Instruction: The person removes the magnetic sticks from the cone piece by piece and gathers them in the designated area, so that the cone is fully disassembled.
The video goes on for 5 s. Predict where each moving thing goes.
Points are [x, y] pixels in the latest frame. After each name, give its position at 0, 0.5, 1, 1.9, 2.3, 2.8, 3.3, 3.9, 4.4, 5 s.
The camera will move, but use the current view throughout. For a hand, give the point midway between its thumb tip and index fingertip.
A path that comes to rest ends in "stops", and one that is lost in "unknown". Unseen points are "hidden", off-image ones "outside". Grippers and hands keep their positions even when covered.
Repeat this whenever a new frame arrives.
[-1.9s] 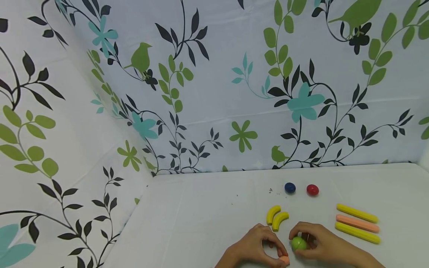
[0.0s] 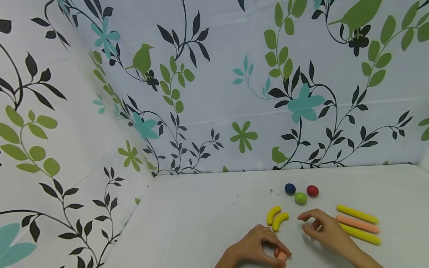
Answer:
green magnetic ball: hidden hidden hidden [299, 256] [307, 218] [312, 201] stops
curved peach magnetic stick: [282, 257] [282, 257] [284, 258] [283, 258] [284, 257] [283, 257] [284, 257] [283, 257] [288, 258] [295, 248]
right hand: [295, 223] [292, 262] unknown

